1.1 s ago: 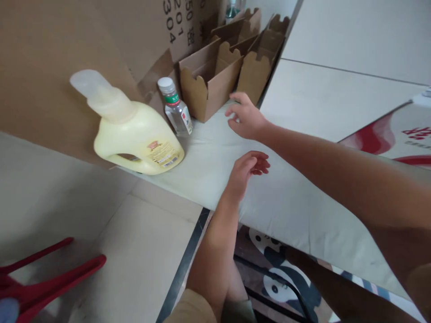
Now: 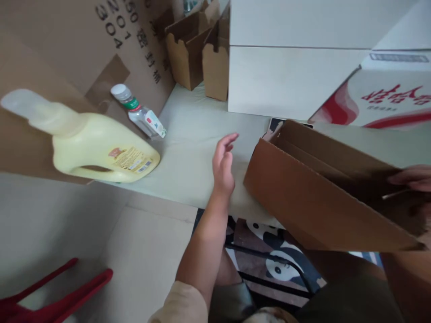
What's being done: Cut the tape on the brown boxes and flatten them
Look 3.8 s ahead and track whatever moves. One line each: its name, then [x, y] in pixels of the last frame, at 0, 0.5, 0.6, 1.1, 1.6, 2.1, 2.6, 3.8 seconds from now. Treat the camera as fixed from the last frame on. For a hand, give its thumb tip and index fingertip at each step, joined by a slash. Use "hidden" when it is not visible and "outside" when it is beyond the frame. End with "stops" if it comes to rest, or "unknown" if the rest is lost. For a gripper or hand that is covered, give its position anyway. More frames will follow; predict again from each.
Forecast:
brown cardboard box: [330, 193] [319, 188] [307, 189] [303, 195] [300, 195] [288, 185] [290, 165] [295, 160]
left hand: [230, 151]/[236, 139] [268, 157]/[276, 162] [265, 156]/[273, 167] [274, 156]/[267, 168] [281, 156]/[279, 156] [259, 148]/[257, 148] unknown
right hand: [401, 198]/[385, 186] [401, 217]/[387, 186] [373, 210]/[366, 188] [371, 216]/[344, 200] [351, 209]/[334, 207] [354, 211]/[356, 185] [342, 197]/[330, 169] [344, 184]/[328, 168]

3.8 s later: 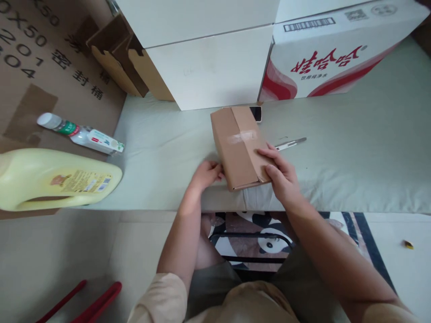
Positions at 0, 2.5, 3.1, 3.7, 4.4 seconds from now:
brown cardboard box: [240, 148] [237, 167] [241, 165] [241, 165] [239, 162]
white utility knife: [288, 144] [290, 210] [257, 207] [258, 202] [248, 193]
left hand: [224, 160]/[222, 168] [208, 156]/[208, 142] [209, 155]/[211, 143] [212, 156]/[212, 142] [213, 154]/[212, 142]
right hand: [264, 165]/[256, 152] [272, 232]/[268, 219] [241, 236]/[238, 224] [237, 205]/[239, 211] [232, 192]/[235, 183]

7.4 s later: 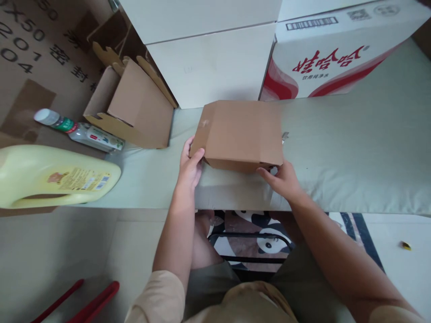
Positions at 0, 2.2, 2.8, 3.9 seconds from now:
brown cardboard box: [237, 135] [251, 191] [258, 195] [248, 138]
left hand: [203, 149]/[196, 137] [205, 154]/[205, 151] [216, 165]/[213, 155] unknown
right hand: [257, 169]/[261, 164] [306, 149]/[295, 153] [294, 166]/[294, 133] [285, 149]/[274, 145]

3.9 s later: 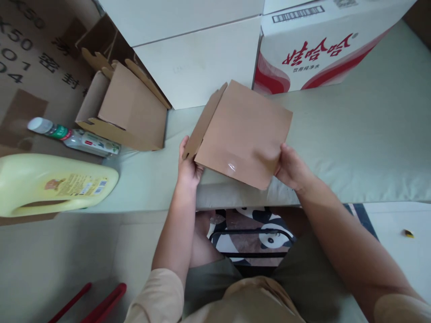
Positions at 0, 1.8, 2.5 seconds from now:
brown cardboard box: [240, 135] outside hidden
right hand: [276, 143]/[267, 140] outside [251, 156]/[256, 155]

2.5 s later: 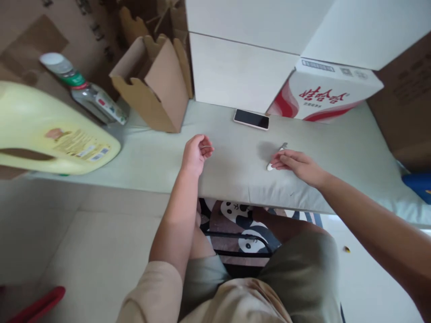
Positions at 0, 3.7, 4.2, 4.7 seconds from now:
brown cardboard box: [154, 85] [254, 155] [257, 153] [251, 157]
left hand: [203, 136]/[205, 139] [227, 133]/[226, 142] [231, 135]/[226, 130] [231, 138]/[229, 123]

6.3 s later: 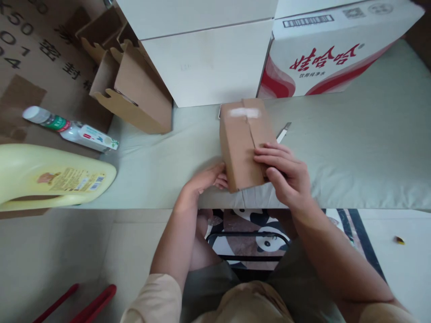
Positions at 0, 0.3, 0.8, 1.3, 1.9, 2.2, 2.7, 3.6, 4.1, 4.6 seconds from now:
brown cardboard box: [246, 144] [244, 149] [233, 164] [242, 163] [263, 164] [261, 163] [261, 163] [261, 163] [262, 163] [223, 138]
white utility knife: [282, 135] [282, 135] [279, 141] [306, 126] [298, 157] [288, 154] [280, 157] [285, 163] [340, 151] [282, 149]
left hand: [227, 160]/[232, 169] [214, 147]/[212, 147] [204, 151]/[205, 137] [211, 152]/[210, 138] [238, 158]/[231, 141] [238, 158]/[230, 141] [237, 160]/[230, 141] [238, 159]/[231, 141] [230, 158]/[225, 141] [181, 137]/[184, 130]
right hand: [263, 169]/[250, 162] [266, 160]/[257, 154] [266, 156]/[269, 144] [297, 144]/[301, 137] [285, 149]/[280, 151] [275, 154]/[270, 149] [267, 157]/[263, 152] [275, 161]/[268, 159] [367, 157]/[342, 149] [267, 161]/[276, 148]

